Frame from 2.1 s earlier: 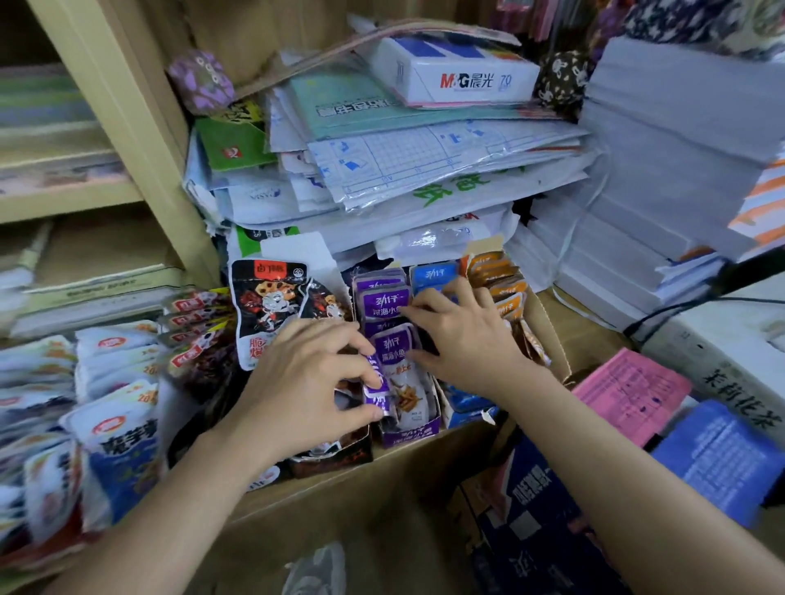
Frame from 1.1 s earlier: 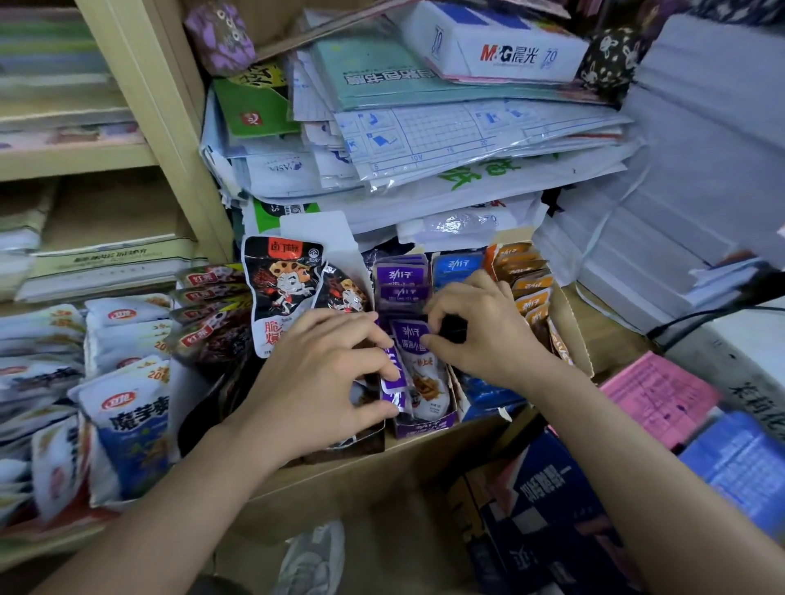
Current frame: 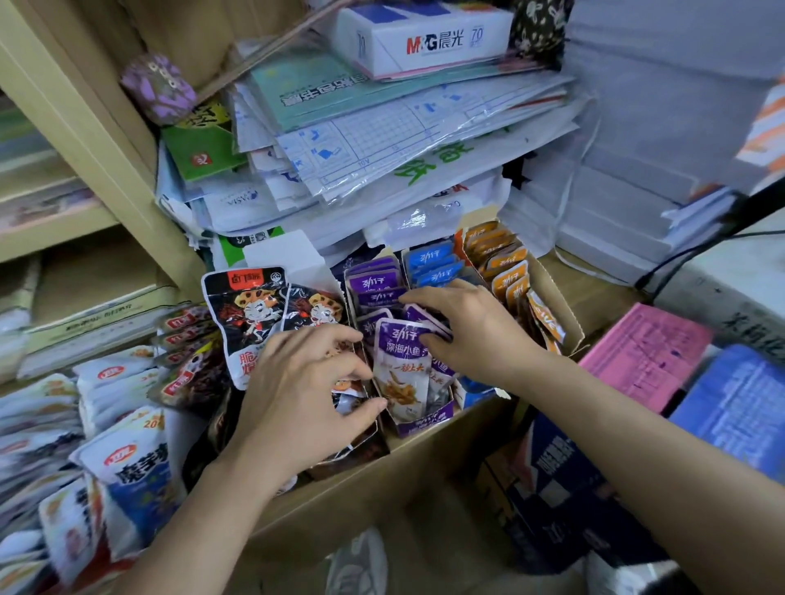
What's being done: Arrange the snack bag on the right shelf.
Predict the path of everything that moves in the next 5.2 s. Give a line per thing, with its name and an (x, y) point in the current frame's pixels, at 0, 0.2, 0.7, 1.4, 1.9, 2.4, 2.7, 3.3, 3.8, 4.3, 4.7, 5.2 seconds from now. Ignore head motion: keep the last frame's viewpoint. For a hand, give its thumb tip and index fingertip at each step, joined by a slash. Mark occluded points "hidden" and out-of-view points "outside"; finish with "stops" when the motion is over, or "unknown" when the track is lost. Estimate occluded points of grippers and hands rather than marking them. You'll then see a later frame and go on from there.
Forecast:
purple snack packet: (402, 368) (406, 372) (415, 381) (427, 393) stops
bunch of small orange snack packets: (525, 301) (525, 301) (528, 302) (536, 302) (560, 302) (555, 307) (569, 306) (531, 294) stops
bunch of blue snack packets: (472, 388) (472, 388) (472, 388) (472, 388) (472, 388) (472, 388) (472, 388) (471, 322) (458, 307) (475, 325) (467, 317) (471, 332)
left hand: (388, 403)/(371, 387) (392, 399)/(381, 370) (519, 363)/(506, 311) (545, 286)/(521, 268) (519, 317)/(570, 292) (516, 308)/(515, 271) (522, 328)/(542, 292) (480, 324)/(491, 296) (445, 289)/(446, 281) (490, 328)/(482, 298) (464, 289)/(453, 275) (467, 347)/(474, 302)
right hand: (421, 335)/(402, 290) (408, 373)/(397, 292) (532, 346)/(523, 292) (525, 347)/(550, 264) (560, 311)/(569, 243) (584, 319)/(588, 306) (562, 336)/(579, 292) (524, 307)/(528, 275) (525, 317)/(514, 264) (522, 398)/(509, 361) (522, 408)/(506, 375) (504, 348)/(490, 294)

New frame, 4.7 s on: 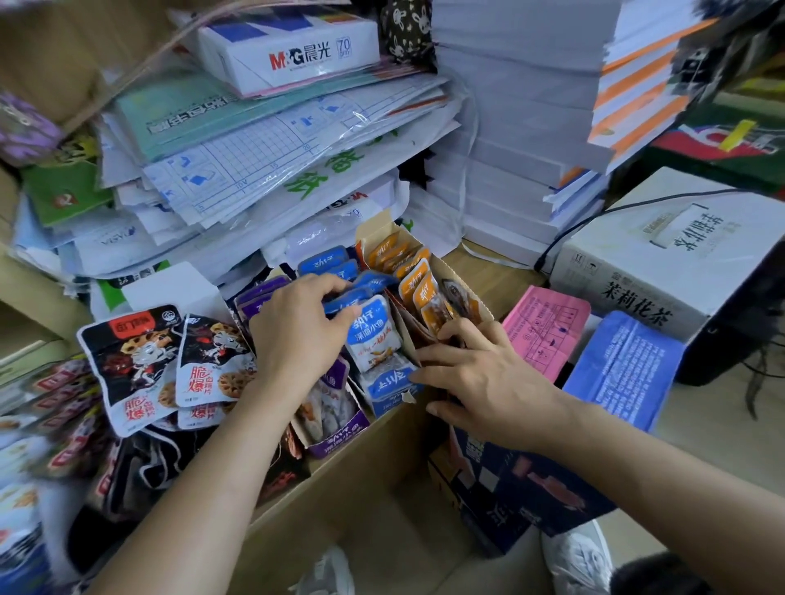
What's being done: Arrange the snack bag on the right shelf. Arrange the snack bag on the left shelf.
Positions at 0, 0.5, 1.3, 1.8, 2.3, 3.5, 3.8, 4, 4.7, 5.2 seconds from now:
purple snack packet: (325, 405) (325, 405) (300, 390) (302, 398) (260, 447) (260, 447) (260, 447) (260, 447) hidden hidden
bunch of blue snack packets: (370, 325) (368, 342) (358, 350) (358, 338) (358, 338) (358, 338) hidden hidden hidden hidden
black and white cartoon snack bag: (135, 367) (135, 367) (135, 367) (135, 367) (146, 364) (104, 426) (104, 426) (104, 426) hidden hidden
left hand: (360, 299)/(348, 286) (361, 358)/(365, 311) (325, 429)/(313, 396) (284, 443)/(282, 392) (172, 416)/(145, 368) outside outside outside outside outside
right hand: (426, 407)/(411, 377) (403, 351)/(381, 301) (399, 394)/(367, 341) (355, 415)/(328, 370) (273, 451)/(248, 374) outside outside outside outside outside

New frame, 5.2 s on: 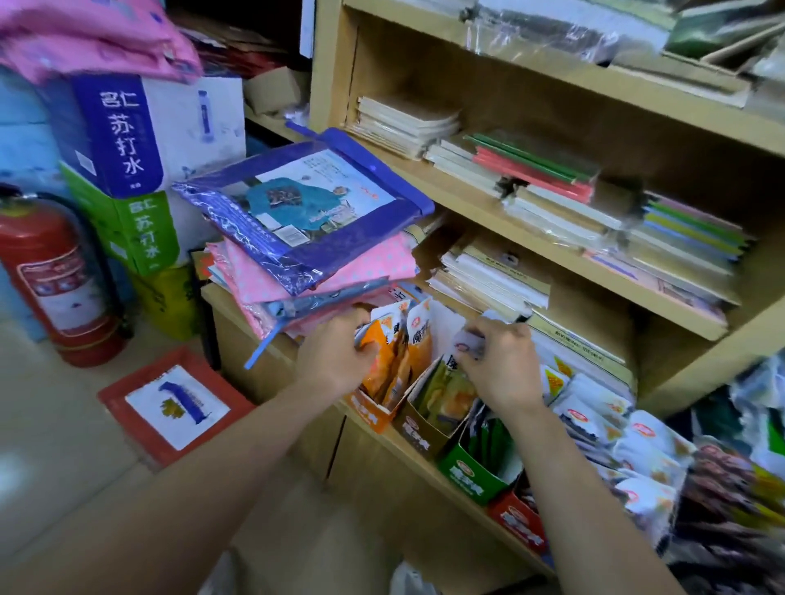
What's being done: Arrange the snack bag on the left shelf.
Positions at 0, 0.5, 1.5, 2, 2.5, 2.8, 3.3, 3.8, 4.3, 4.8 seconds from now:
orange and white konjac snack packet: hidden hidden hidden hidden (389, 386) (389, 386) (403, 346) (413, 328) (396, 306) (419, 323)
orange and white konjac snack packet: (378, 353) (363, 363) (365, 366) (371, 364) (378, 372) (374, 370) (375, 373) (377, 378) (377, 378) (373, 367)
left hand: (374, 342)/(370, 332) (360, 353)/(343, 354) (362, 339)/(358, 326) (390, 350)/(394, 323) (395, 383)/(384, 367) (386, 380)/(390, 372) (391, 332)/(398, 332) (409, 329)/(404, 311) (381, 297)/(389, 283) (417, 328)/(431, 307)
right hand: (463, 356)/(467, 334) (397, 339)/(387, 314) (450, 312)/(440, 298) (427, 350)/(430, 331) (436, 374)/(434, 350) (433, 375)/(435, 349) (440, 344)/(441, 324) (419, 311)/(437, 296) (446, 324)/(454, 297) (445, 311)/(446, 298)

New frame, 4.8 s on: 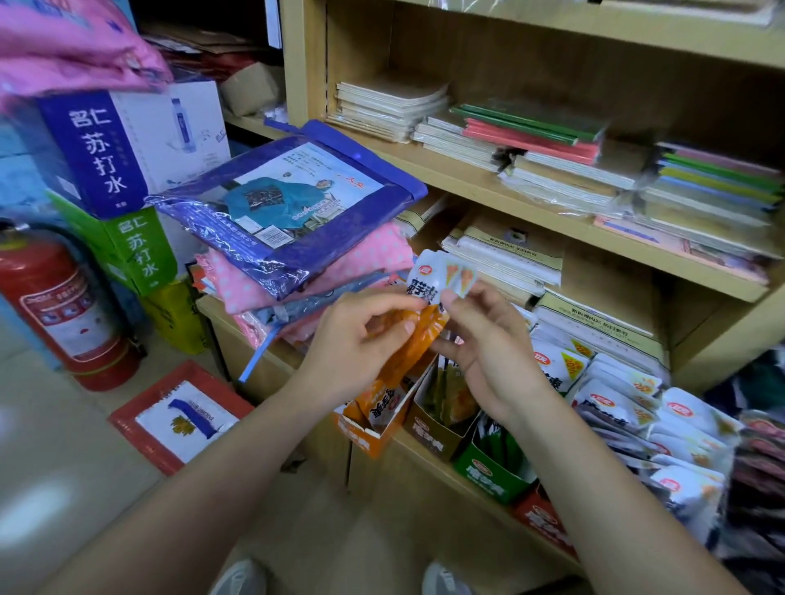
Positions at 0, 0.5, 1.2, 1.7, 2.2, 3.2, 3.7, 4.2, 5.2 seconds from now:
orange and white konjac snack packet: (411, 317) (423, 280) (414, 324) (409, 341) (412, 351) (412, 351) hidden hidden hidden
orange and white konjac snack packet: (432, 313) (454, 265) (440, 307) (428, 320) (431, 323) hidden hidden hidden hidden
orange and white konjac snack packet: (369, 368) (367, 358) (369, 362) (376, 361) (379, 366) (438, 293) (400, 321) (426, 301) (407, 342)
left hand: (411, 321)/(425, 297) (371, 349)/(365, 296) (368, 338)/(367, 331) (373, 350)/(375, 321) (369, 354)/(366, 337) (380, 329)/(372, 300) (375, 288)/(376, 283) (364, 342)/(350, 304) (358, 318)/(356, 308)
right hand: (440, 300)/(440, 285) (450, 269)/(458, 256) (440, 306)/(443, 283) (436, 312)/(436, 286) (453, 341)/(459, 331) (478, 286)/(482, 291) (418, 307)/(427, 270) (434, 296)/(439, 289) (388, 348)/(396, 302)

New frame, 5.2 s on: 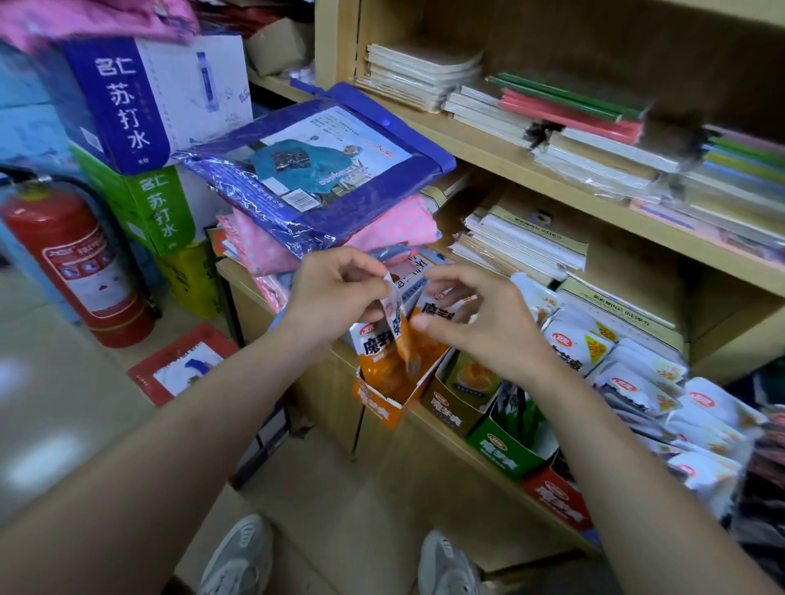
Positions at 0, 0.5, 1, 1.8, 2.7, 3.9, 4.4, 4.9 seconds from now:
orange and white konjac snack packet: (435, 313) (437, 309) (432, 325) (479, 279) (429, 343) (394, 366) (387, 365) (394, 362)
orange and white konjac snack packet: (380, 353) (380, 353) (389, 329) (462, 286) (404, 346) (414, 333) (404, 331) (402, 329)
orange and white konjac snack packet: hidden hidden hidden hidden hidden (420, 339) (425, 319) (400, 349)
left hand: (385, 286)/(383, 277) (386, 288)/(379, 272) (372, 298)/(379, 289) (392, 305)/(398, 276) (393, 330)/(408, 301) (383, 352)/(393, 346) (377, 344)/(388, 343) (383, 355)/(408, 327)
right hand: (415, 317)/(424, 273) (456, 292)/(455, 290) (445, 304)/(452, 271) (477, 279)/(481, 264) (466, 329)/(441, 305) (440, 322)/(448, 304) (456, 286)/(450, 280) (427, 357)/(414, 330)

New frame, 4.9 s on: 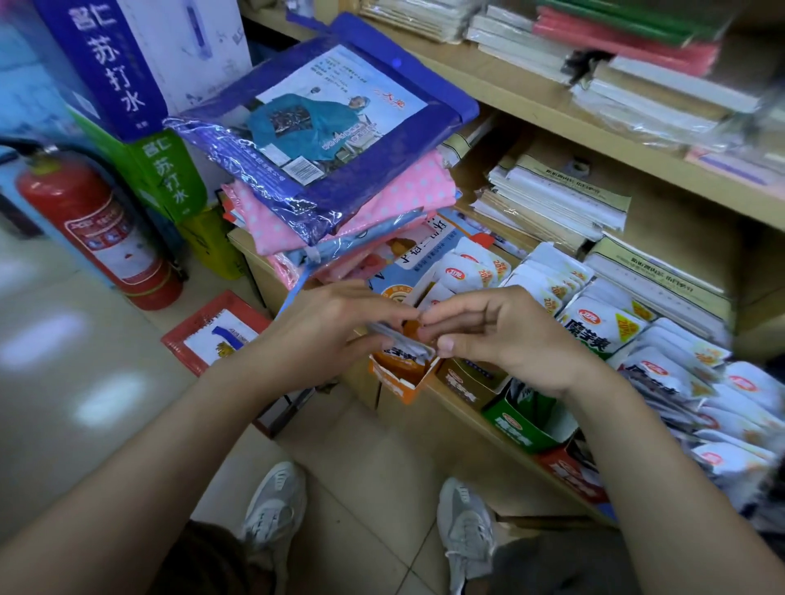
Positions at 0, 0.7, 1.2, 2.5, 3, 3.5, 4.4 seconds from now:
orange and white konjac snack packet: (405, 350) (400, 361) (402, 359) (405, 362) (403, 356) (404, 363) (405, 371)
orange and white konjac snack packet: (400, 356) (395, 366) (397, 365) (400, 368) (399, 364) (399, 370) (400, 378)
orange and white konjac snack packet: (411, 337) (405, 356) (407, 355) (409, 357) (408, 350) (409, 358) (409, 367)
orange and white konjac snack packet: (459, 275) (459, 275) (459, 275) (448, 299) (432, 325) (414, 353) (413, 360)
orange and white konjac snack packet: hidden hidden hidden hidden (460, 277) (449, 300) (425, 349)
left hand: (394, 342)/(419, 314) (394, 342)/(405, 339) (387, 353)/(403, 335) (393, 348)/(408, 337) (389, 353)/(401, 319) (394, 361)/(408, 339) (398, 365)/(421, 333)
right hand: (439, 346)/(425, 318) (456, 301)/(455, 300) (447, 318)/(431, 303) (473, 284)/(487, 265) (439, 328)/(432, 327) (479, 284)/(489, 268) (456, 340)/(442, 328)

